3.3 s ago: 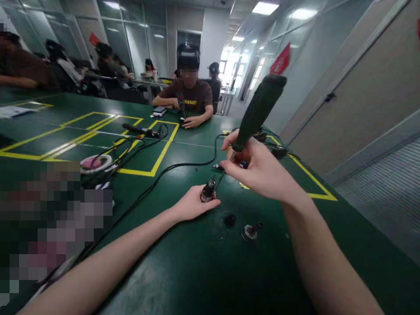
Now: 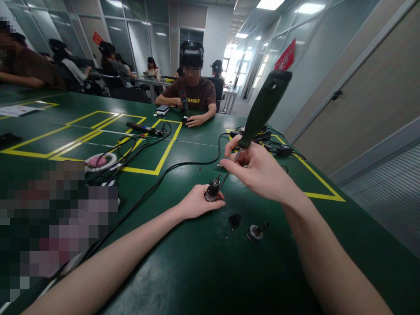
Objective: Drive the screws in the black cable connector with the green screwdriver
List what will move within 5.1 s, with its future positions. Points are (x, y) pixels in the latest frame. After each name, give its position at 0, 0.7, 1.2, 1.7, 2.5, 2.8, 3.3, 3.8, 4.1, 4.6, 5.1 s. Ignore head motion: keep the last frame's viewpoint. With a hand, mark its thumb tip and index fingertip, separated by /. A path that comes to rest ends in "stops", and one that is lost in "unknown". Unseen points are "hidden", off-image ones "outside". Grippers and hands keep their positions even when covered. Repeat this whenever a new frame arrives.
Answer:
green-handled screwdriver: (255, 123) (258, 127) (256, 125) (252, 123) (250, 123) (269, 132) (264, 129) (249, 124) (254, 126) (258, 127) (256, 130)
right hand: (218, 163)/(225, 159) (220, 167)/(225, 160) (220, 166)/(227, 159) (218, 163)/(225, 160) (221, 168)/(222, 160) (215, 164)/(224, 165) (216, 164)/(224, 164) (216, 163)/(220, 161) (217, 165)/(223, 166) (216, 165)/(222, 165) (213, 165)/(224, 170)

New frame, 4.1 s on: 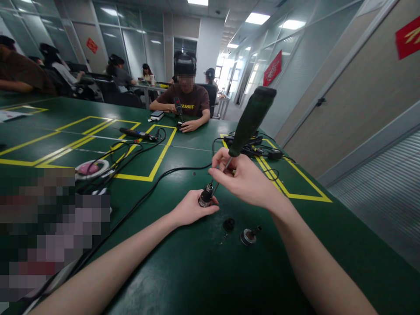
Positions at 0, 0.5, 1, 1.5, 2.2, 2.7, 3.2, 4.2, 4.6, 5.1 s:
green-handled screwdriver: (244, 133) (248, 134) (246, 137) (241, 132) (240, 131) (242, 133) (255, 140) (242, 133) stops

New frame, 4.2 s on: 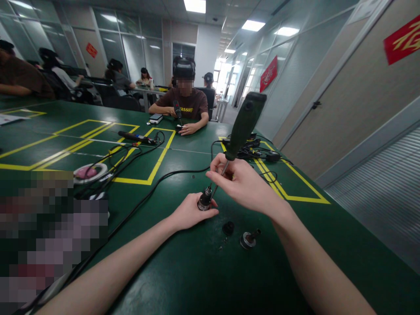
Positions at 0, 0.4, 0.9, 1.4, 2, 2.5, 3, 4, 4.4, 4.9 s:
right hand: (208, 174)/(214, 180) (212, 178)/(213, 175) (211, 174)/(212, 172) (217, 174)/(211, 169) (214, 175)/(211, 172) (215, 175)/(210, 170) (214, 173)/(210, 171) (213, 172)/(211, 176) (209, 169)/(212, 177) (210, 166)/(216, 177)

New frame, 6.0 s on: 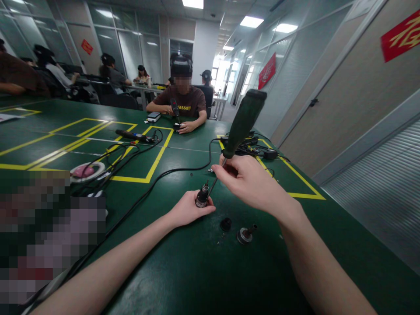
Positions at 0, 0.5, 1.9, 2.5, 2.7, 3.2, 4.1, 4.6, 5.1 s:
right hand: (212, 166)/(230, 181) (216, 168)/(233, 182) (213, 165)/(231, 182) (214, 165)/(230, 180) (210, 163)/(230, 180) (212, 162)/(232, 179) (212, 164)/(229, 180) (212, 171)/(219, 180) (214, 175)/(213, 159)

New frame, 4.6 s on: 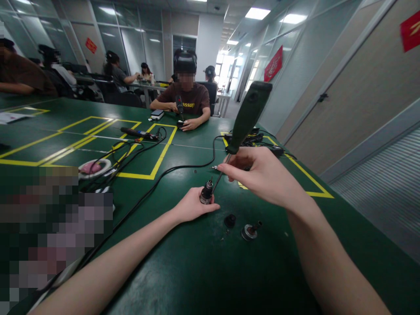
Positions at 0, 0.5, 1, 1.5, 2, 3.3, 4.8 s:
green-handled screwdriver: (242, 130) (249, 133) (241, 130) (252, 134) (250, 134) (259, 137) (249, 131)
right hand: (217, 168)/(224, 177) (219, 171)/(217, 155) (216, 162)/(224, 172) (214, 163)/(228, 178) (217, 167)/(239, 182) (215, 167)/(235, 181) (215, 163)/(233, 178)

